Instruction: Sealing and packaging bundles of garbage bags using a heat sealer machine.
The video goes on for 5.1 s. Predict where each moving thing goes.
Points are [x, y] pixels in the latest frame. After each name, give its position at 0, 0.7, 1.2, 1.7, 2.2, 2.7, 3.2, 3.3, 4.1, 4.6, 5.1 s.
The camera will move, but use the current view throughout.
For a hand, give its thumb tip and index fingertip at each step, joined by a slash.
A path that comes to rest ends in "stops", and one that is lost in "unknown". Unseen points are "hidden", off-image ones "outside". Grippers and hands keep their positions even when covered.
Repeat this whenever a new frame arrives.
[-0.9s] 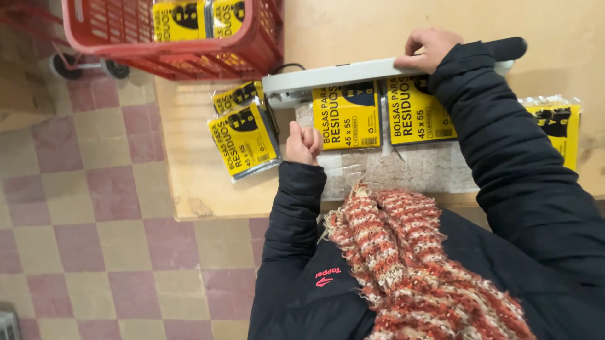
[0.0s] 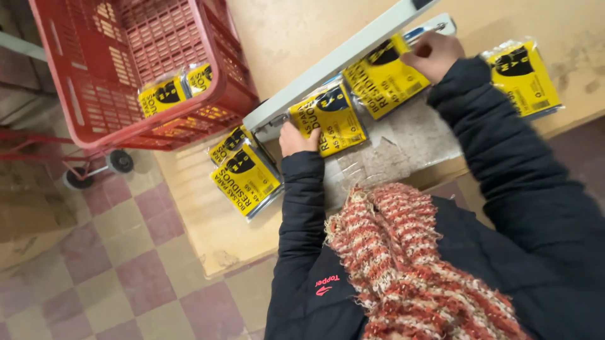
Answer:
yellow garbage bag pack: [329, 120] [322, 139] hidden hidden hidden hidden hidden hidden hidden hidden hidden
yellow garbage bag pack: [386, 77] [353, 109] [419, 69] [422, 62] hidden hidden hidden hidden hidden hidden hidden
stack of yellow garbage bag packs: [521, 80] [521, 80] [521, 80] [521, 80] [469, 30] [509, 16] outside outside outside outside outside
left hand: [317, 128]/[292, 120] [304, 141]/[293, 143] [424, 47]/[398, 26] [408, 40]/[403, 27] [394, 72]/[385, 74] [432, 66]/[418, 49] [431, 30]/[455, 27] [448, 24]/[466, 21] outside [489, 41]/[453, 39] [433, 45]/[412, 34]
right hand: [408, 56]/[412, 53] [378, 97]/[371, 79] [443, 57]/[439, 45] [439, 44]/[440, 38] [427, 66]/[442, 50] [460, 69]/[457, 47] [526, 19]/[513, 10] [544, 4]/[512, 12] [561, 4]/outside outside [526, 33]/outside

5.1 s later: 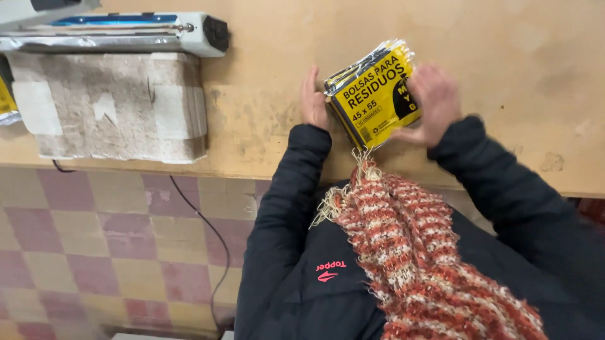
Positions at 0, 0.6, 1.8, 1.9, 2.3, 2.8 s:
stack of yellow garbage bag packs: [374, 96] [346, 94] [398, 101] [413, 105] [472, 116] outside
left hand: [320, 96]/[313, 70] [309, 84]/[329, 84] [357, 89]/[338, 75] [368, 89]/[356, 79] [392, 92]/[390, 92] outside
right hand: [394, 132]/[410, 83] [355, 134]/[350, 107] [416, 132]/[419, 126] [409, 136]/[404, 135] [426, 118]/[429, 111] outside

